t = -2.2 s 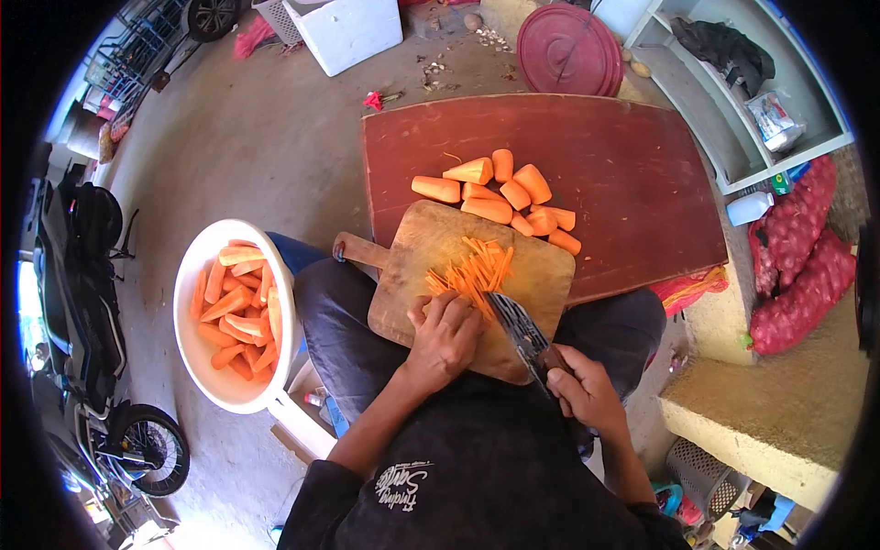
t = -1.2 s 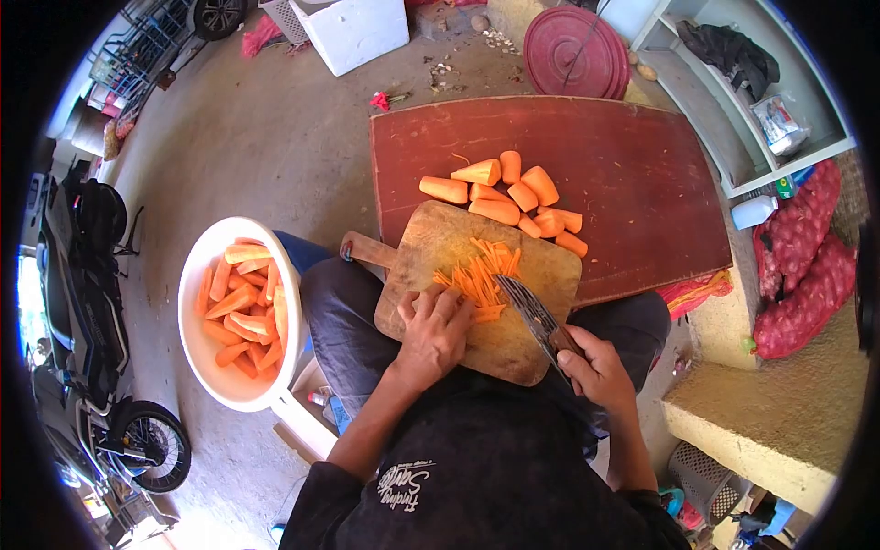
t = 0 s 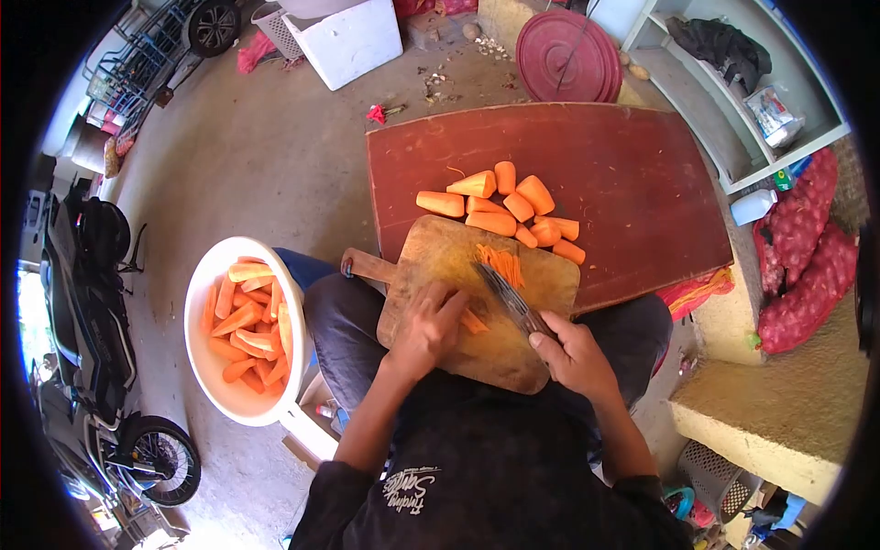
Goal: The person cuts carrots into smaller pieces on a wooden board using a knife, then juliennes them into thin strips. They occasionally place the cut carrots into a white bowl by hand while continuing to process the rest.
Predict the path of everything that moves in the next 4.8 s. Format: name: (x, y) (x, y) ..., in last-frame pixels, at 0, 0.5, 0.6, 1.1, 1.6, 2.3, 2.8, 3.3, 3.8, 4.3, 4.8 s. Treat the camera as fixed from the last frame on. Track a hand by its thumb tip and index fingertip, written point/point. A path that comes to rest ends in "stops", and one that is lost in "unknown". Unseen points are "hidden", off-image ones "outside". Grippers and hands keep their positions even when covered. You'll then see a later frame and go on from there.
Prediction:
cleaver knife with wooden handle: (516, 302) (494, 343) (494, 343) (488, 330) (490, 340) (472, 324) (495, 315) (520, 304) (534, 300) (551, 306) (531, 300)
bunch of julienned carrot strips: (500, 265) (499, 274) (499, 274) (499, 274) (499, 274) (499, 274) (499, 274) (502, 264) (498, 283) (491, 290) (493, 289)
left hand: (456, 321)/(466, 297) (457, 347)/(467, 322) (458, 346)/(469, 320) (458, 343)/(466, 318) (456, 344)/(461, 319) (455, 342)/(457, 320) (448, 330)/(449, 321) (452, 323)/(453, 317) (485, 307)/(485, 272) (479, 312)/(476, 285) (485, 313)/(487, 286)
right hand: (532, 339)/(529, 323) (512, 384)/(514, 355) (511, 382)/(512, 356) (503, 364)/(504, 340) (499, 370)/(502, 347) (493, 360)/(496, 344) (516, 356)/(515, 335) (542, 341)/(539, 323) (551, 335)/(550, 316) (572, 333)/(559, 324) (554, 338)/(551, 320)

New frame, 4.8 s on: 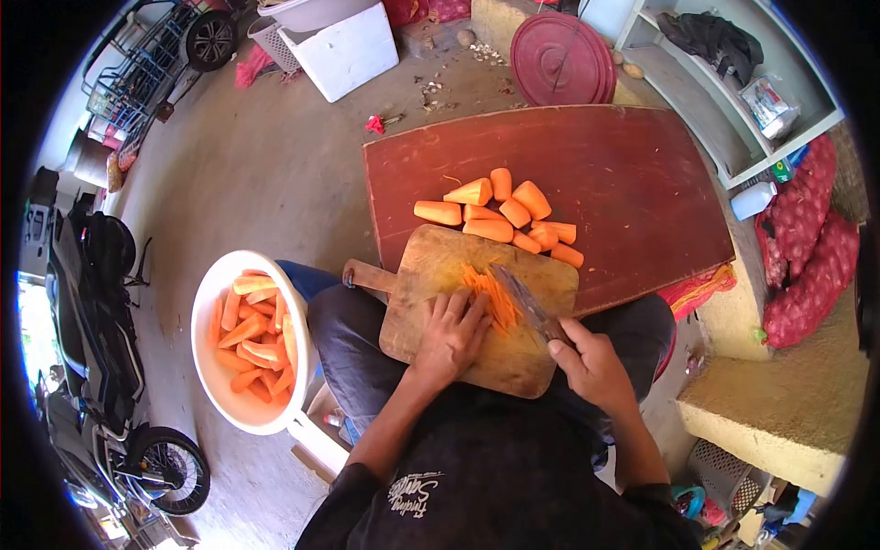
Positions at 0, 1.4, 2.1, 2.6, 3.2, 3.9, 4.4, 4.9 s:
cleaver knife with wooden handle: (528, 305) (542, 307) (525, 318) (541, 310) (652, 222) (649, 246) (574, 327) (551, 347)
bunch of julienned carrot strips: (491, 296) (491, 297) (482, 300) (503, 273) (631, 185) (609, 180) (611, 194) (611, 194)
left hand: (484, 320)/(485, 293) (481, 320)/(475, 293) (474, 319)/(474, 286) (491, 301)/(504, 267) (622, 187)/(635, 174) (603, 236)/(630, 202) (500, 292)/(504, 278) (505, 315)/(507, 305)
right hand: (552, 342)/(549, 325) (569, 311)/(552, 314) (546, 319)/(530, 326) (568, 308)/(544, 317) (665, 215)/(653, 226) (662, 245)/(652, 251) (609, 343)/(593, 344) (577, 344)/(559, 350)

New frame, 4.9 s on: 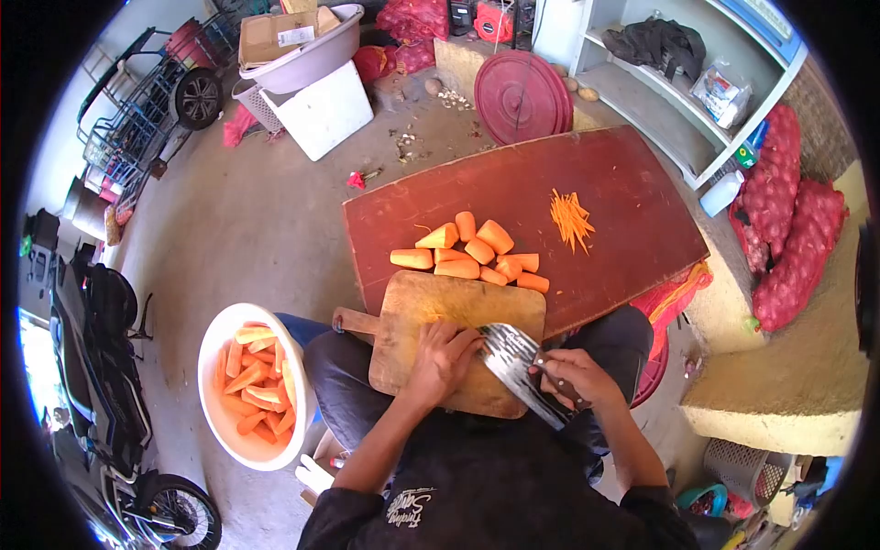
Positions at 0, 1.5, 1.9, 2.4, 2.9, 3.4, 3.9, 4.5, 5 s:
cleaver knife with wooden handle: (524, 367) (614, 263) (591, 286) (570, 317) (481, 362) (485, 362) (481, 355) (488, 368) (475, 357)
short peeled carrot chunk: (480, 250) (480, 250) (481, 252) (474, 260) (443, 347) (448, 346) (442, 341) (451, 338) (449, 337)
left hand: (477, 343)/(477, 334) (551, 250)/(564, 235) (486, 261)/(483, 245) (479, 271)/(475, 252) (449, 366)/(438, 345) (453, 362)/(442, 334) (450, 363)/(440, 341) (457, 353)/(450, 335) (453, 355)/(450, 336)
right hand: (548, 361)/(533, 369) (638, 267)/(620, 270) (608, 296)/(595, 293) (583, 340)/(574, 333) (501, 394)/(498, 376) (509, 393)/(508, 374) (502, 382)/(504, 369) (508, 402)/(509, 379) (494, 394)/(501, 376)

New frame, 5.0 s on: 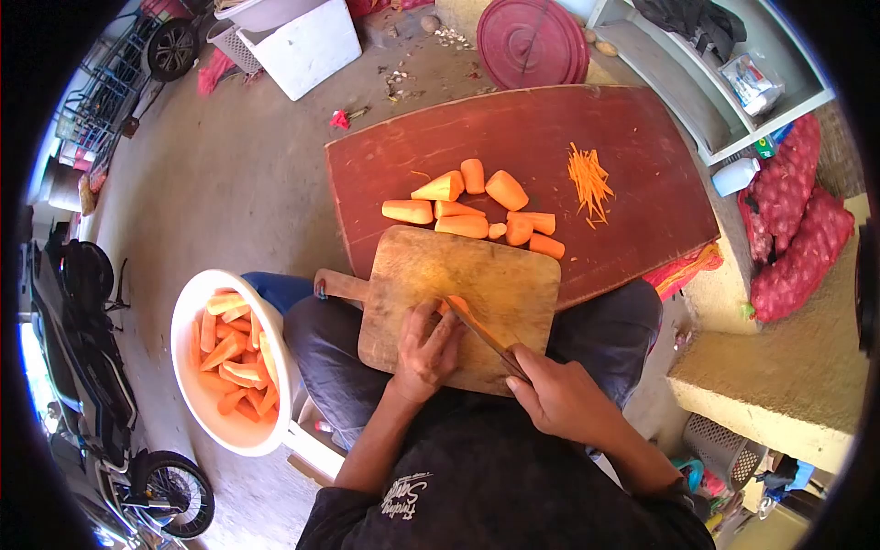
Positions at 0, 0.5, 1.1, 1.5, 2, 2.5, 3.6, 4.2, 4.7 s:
cleaver knife with wooden handle: (488, 338) (476, 322) (463, 307) (476, 327) (459, 304) (468, 326) (463, 311) (472, 325) (471, 328)
right hand: (510, 383)/(518, 361) (500, 366)/(504, 342) (485, 350)/(489, 324) (503, 376)/(506, 349) (478, 349)/(481, 321) (500, 374)/(498, 347) (482, 344)/(490, 334) (500, 374)/(502, 347) (499, 374)/(502, 348)

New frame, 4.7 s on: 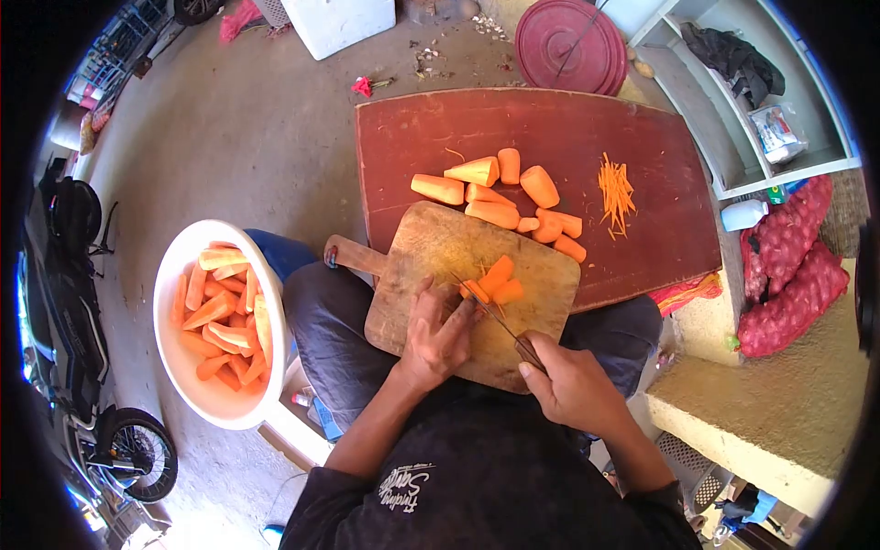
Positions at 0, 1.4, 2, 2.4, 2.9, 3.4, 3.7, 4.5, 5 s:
cleaver knife with wooden handle: (498, 319) (481, 303) (493, 314) (492, 308) (493, 314) (487, 312) (483, 300) (542, 340) (516, 318)
bunch of flat carrot slices: (500, 279) (500, 279) (500, 279) (500, 279) (500, 279) (500, 279) (500, 279) (491, 273) (459, 246)
left hand: (472, 317)/(474, 297) (470, 316)/(474, 302) (467, 315)/(472, 302) (462, 318)/(475, 302) (464, 315)/(471, 302) (457, 319)/(471, 306) (473, 312)/(476, 298) (492, 300)/(491, 260) (468, 273)/(470, 235)
right hand: (522, 369)/(526, 344) (504, 349)/(507, 326) (518, 363)/(521, 342) (503, 344)/(510, 325) (519, 363)/(523, 344) (505, 360)/(514, 339) (504, 337)/(514, 327) (569, 342)/(548, 346) (541, 312)/(517, 318)

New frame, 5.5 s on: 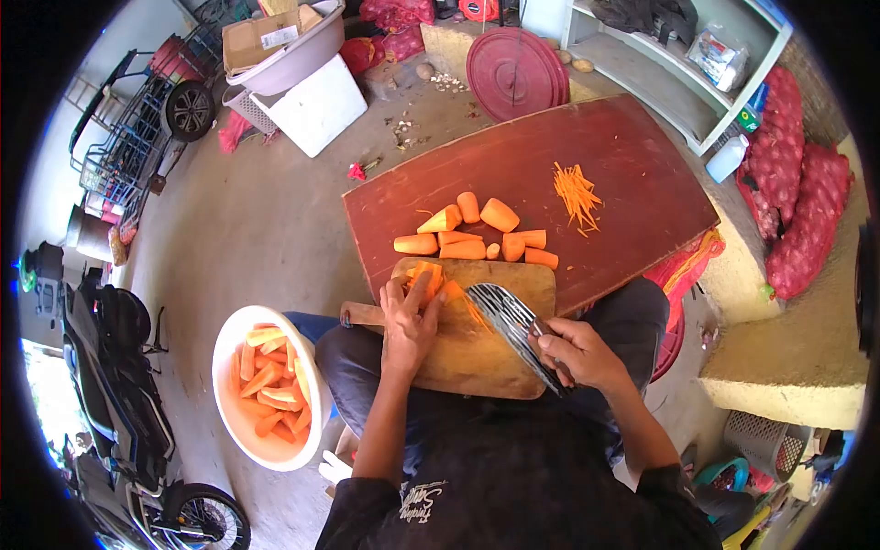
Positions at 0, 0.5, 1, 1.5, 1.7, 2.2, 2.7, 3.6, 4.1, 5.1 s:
cleaver knife with wooden handle: (518, 333) (516, 351) (606, 255) (619, 243) (622, 240) (606, 255) (582, 331) (556, 314) (571, 334) (507, 374)
thick peeled carrot chunk: (499, 214) (499, 214) (499, 214) (499, 214) (499, 214) (499, 214) (499, 214) (499, 214) (504, 217) (411, 339)
left hand: (442, 299)/(427, 268) (456, 334)/(442, 302) (561, 230)/(575, 219) (574, 236)/(592, 202) (564, 236)/(580, 205) (581, 212)/(577, 180) (504, 318)/(504, 299) (457, 316)/(458, 295) (506, 226)/(501, 201) (402, 342)/(397, 323)
right hand: (541, 339)/(533, 348) (533, 339)/(521, 354) (634, 247)/(612, 258) (634, 237)/(622, 244) (631, 244)/(623, 248) (609, 289)/(619, 275) (604, 329)/(592, 335) (586, 316)/(565, 320) (602, 335)/(580, 337) (533, 394)/(529, 389)

